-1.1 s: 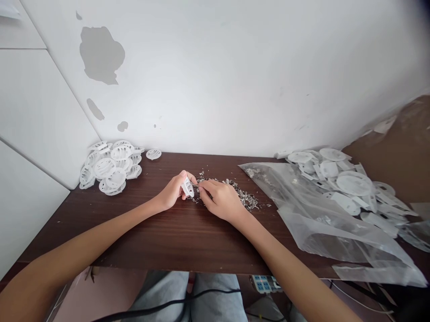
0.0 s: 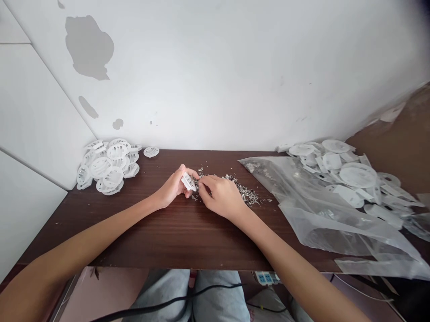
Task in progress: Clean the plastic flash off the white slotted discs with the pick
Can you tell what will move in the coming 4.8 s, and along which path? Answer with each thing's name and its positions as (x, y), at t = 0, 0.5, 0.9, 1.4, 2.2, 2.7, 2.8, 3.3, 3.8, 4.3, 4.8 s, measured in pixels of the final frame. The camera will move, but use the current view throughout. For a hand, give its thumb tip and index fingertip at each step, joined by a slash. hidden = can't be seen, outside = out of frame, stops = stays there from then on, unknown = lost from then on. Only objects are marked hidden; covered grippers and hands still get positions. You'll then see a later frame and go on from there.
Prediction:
white slotted plastic disc: (188, 182) (193, 173) (196, 171) (197, 169) (193, 171) (194, 170) (194, 170) (190, 165) (172, 156) (170, 156) (183, 169)
thin metal pick: (197, 181) (205, 174) (213, 167) (214, 166) (201, 181) (200, 181) (200, 182) (199, 186) (202, 176) (205, 168) (208, 160)
left hand: (185, 163)/(198, 180) (180, 161)/(197, 176) (193, 176)/(199, 174) (193, 173)/(196, 169) (191, 176)/(193, 163) (193, 175)/(192, 161) (193, 174)/(191, 161) (188, 167)/(189, 159) (165, 154)/(171, 155) (162, 155)/(167, 156) (175, 161)/(180, 165)
right hand: (203, 185)/(203, 192) (197, 179)/(197, 182) (201, 172)/(206, 184) (198, 173)/(206, 183) (205, 179)/(200, 173) (203, 178)/(200, 169) (203, 177)/(199, 168) (208, 177)/(197, 167) (201, 176)/(198, 178) (199, 185)/(198, 188) (197, 164)/(197, 166)

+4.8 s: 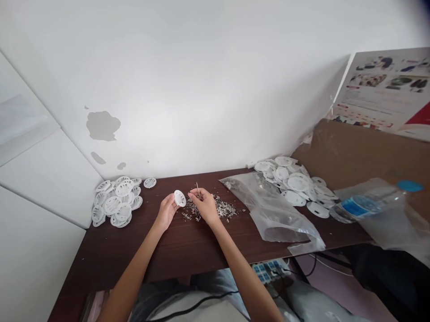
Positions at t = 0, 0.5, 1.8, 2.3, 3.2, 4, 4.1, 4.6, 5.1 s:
thin metal pick: (198, 189) (193, 193) (197, 193) (195, 194) (184, 204) (186, 200) stops
left hand: (174, 194)/(177, 195) (177, 194)/(181, 198) (179, 194)/(181, 202) (180, 197)/(181, 203) (172, 194)/(178, 200) (175, 194)/(181, 196) stops
right hand: (190, 193)/(190, 193) (187, 195)/(183, 195) (190, 196)/(188, 196) (186, 199)/(185, 200) (184, 207)/(179, 200) (189, 202)/(185, 203) stops

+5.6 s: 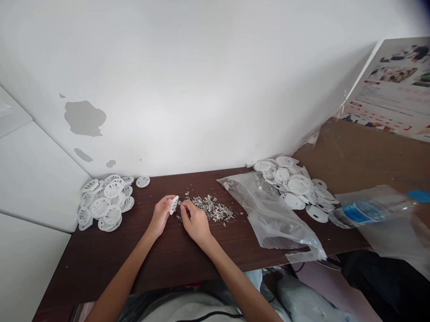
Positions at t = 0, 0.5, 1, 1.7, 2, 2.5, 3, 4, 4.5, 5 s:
right hand: (183, 207)/(180, 208) (184, 206)/(180, 207) (184, 206)/(180, 208) (184, 206)/(179, 209) (184, 206)/(179, 209) (184, 206)/(180, 209) (184, 206)/(180, 209) (184, 207)/(180, 211) (184, 206)/(182, 211) (175, 210)/(176, 205)

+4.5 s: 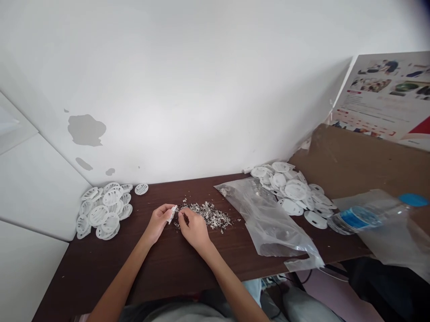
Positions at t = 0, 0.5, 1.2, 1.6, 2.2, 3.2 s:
left hand: (173, 210)/(176, 208) (172, 208)/(175, 203) (172, 210)/(177, 206) (172, 213)/(178, 209) (171, 212)/(175, 209) (167, 219)/(166, 205)
right hand: (182, 213)/(179, 218) (173, 217)/(173, 212) (185, 212)/(180, 210) (185, 212)/(180, 210) (183, 215)/(180, 215) (177, 223)/(169, 216)

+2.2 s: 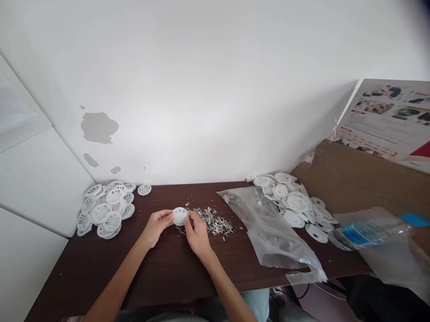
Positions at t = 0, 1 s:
white slotted plastic disc: (179, 216) (171, 213)
left hand: (175, 214)/(178, 212) (171, 221)/(169, 207)
right hand: (186, 218)/(183, 218) (180, 226)/(172, 219)

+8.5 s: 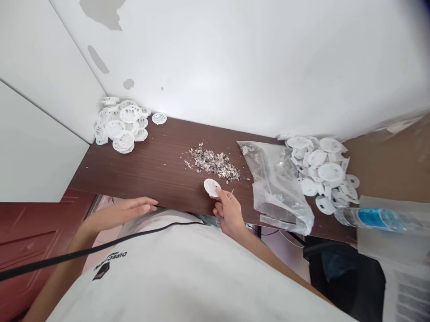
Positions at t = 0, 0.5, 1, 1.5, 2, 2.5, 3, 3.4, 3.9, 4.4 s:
white slotted plastic disc: (212, 188) (177, 134) (182, 121) (183, 127) (187, 129) (189, 129) (193, 130) (191, 131) (196, 133) (201, 157)
thin metal pick: (231, 193) (227, 158) (224, 132) hidden hidden hidden hidden hidden hidden hidden
left hand: (151, 202)/(153, 198) (182, 126)/(184, 129) (186, 119)/(184, 120) (181, 120)/(183, 120) (184, 122)/(187, 122) (186, 123)/(191, 124) (196, 136)/(194, 123) (197, 136)/(193, 125) (201, 144)/(200, 128) (208, 167)/(208, 155)
right hand: (217, 183)/(221, 193) (185, 132)/(187, 135) (227, 139)/(222, 139) (215, 149)/(213, 145) (209, 156)/(207, 154) (214, 146)/(212, 148) (210, 143)/(209, 141) (210, 142)/(208, 138) (211, 141)/(213, 141) (212, 144)/(214, 144)

